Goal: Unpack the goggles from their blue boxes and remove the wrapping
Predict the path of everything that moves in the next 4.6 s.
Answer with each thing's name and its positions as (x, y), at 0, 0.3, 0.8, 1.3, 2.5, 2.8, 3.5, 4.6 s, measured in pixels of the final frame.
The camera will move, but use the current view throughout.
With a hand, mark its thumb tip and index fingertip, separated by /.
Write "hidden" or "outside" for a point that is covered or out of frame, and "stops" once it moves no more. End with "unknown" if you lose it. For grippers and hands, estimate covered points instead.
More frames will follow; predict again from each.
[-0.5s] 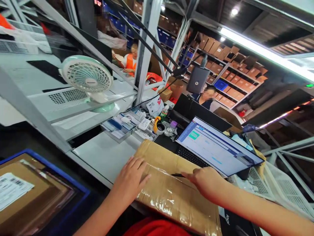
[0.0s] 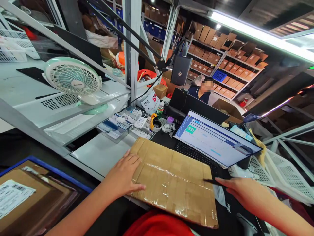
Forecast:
taped cardboard box: (172, 182) (172, 183) (164, 185) (160, 185) (161, 172) (174, 168) (190, 178) (209, 194)
black utility knife: (214, 182) (201, 174) (171, 165) (139, 158) (254, 198) (229, 191) (224, 183) (233, 235)
left hand: (143, 188)/(143, 162) (139, 193)/(139, 163) (125, 171)/(124, 162) (116, 168)/(110, 162) (162, 186)/(157, 168) (190, 203)/(194, 190) (192, 171)/(190, 158) (220, 182)/(219, 190)
right hand: (227, 185)/(216, 178) (206, 180)/(201, 168) (176, 169)/(170, 164) (153, 162)/(144, 159) (262, 214)/(249, 207) (236, 203)/(229, 191) (226, 189)/(221, 179) outside/(229, 234)

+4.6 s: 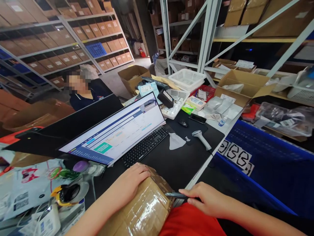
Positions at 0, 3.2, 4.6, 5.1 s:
taped cardboard box: (140, 210) (132, 235) outside outside
black utility knife: (179, 195) (117, 225) (146, 186) (136, 199)
left hand: (143, 177)/(152, 178) (154, 162)/(152, 164) (134, 175)/(143, 176) (136, 178)/(142, 177)
right hand: (188, 202)/(178, 198) (134, 209)/(114, 216) (164, 175)/(145, 181) (155, 186)/(137, 191)

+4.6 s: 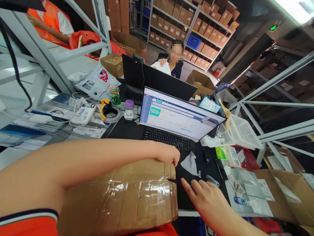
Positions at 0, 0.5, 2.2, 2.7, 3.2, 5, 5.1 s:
taped cardboard box: (120, 195) (125, 193) (146, 173) (145, 173) (114, 196) (112, 194) (112, 195)
black utility knife: (176, 182) (164, 182) hidden hidden (188, 195) hidden (203, 189)
left hand: (169, 160)/(174, 169) (169, 164)/(172, 168) (170, 184)/(175, 175) (170, 177)/(167, 176) (170, 180)/(170, 176) (112, 234)/(126, 203) (115, 234)/(126, 201)
right hand: (198, 194)/(182, 179) (184, 192)/(172, 179) unknown

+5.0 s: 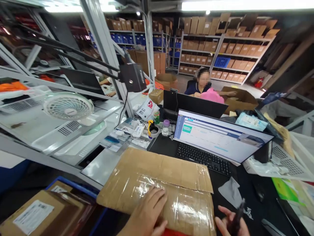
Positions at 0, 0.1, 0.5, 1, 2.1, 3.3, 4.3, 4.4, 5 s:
taped cardboard box: (159, 187) (159, 189) (157, 185) (157, 183) (157, 189) (148, 188) (149, 196) (148, 195) (147, 188)
black utility knife: hidden (246, 211) (210, 177) (218, 180) (114, 171) (146, 173) (161, 164) (162, 157) (142, 152)
left hand: (160, 219)/(169, 198) (161, 222)/(168, 197) (179, 224)/(171, 186) (185, 225)/(173, 184) (184, 196)/(179, 187) (190, 197)/(182, 188) (179, 217)/(171, 206) (176, 211)/(169, 198) (149, 187)/(142, 187)

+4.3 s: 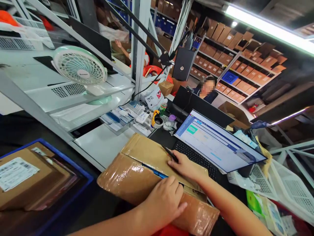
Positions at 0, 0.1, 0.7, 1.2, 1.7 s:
taped cardboard box: (157, 180) (157, 179) (156, 173) (145, 170) (144, 171)
black utility knife: (171, 155) (173, 148) (158, 138) (100, 161) (105, 161)
left hand: (186, 204)/(180, 194) (183, 199)/(177, 187) (158, 172)/(151, 170) (161, 171)/(154, 167) (162, 170)/(157, 166)
right hand: (170, 161)/(168, 157) (171, 156)/(170, 155) (158, 137)/(157, 142) (93, 153)/(103, 148) (97, 158)/(106, 154)

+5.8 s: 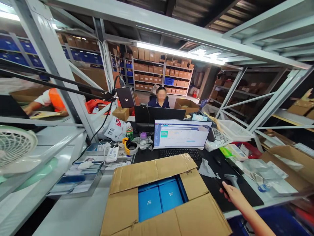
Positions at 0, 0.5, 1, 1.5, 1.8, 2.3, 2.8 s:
taped cardboard box: hidden (156, 201) (159, 200) (164, 193) (168, 189) (163, 195) (164, 190)
black utility knife: (222, 186) (207, 179) (208, 180) (208, 184) (210, 185) (194, 186) (116, 200)
right hand: (223, 179)/(221, 193) (205, 179)/(205, 175) (207, 182)/(207, 177) (205, 183)/(205, 179) (206, 183)/(206, 179) (200, 190)/(195, 175) (132, 199)/(120, 193)

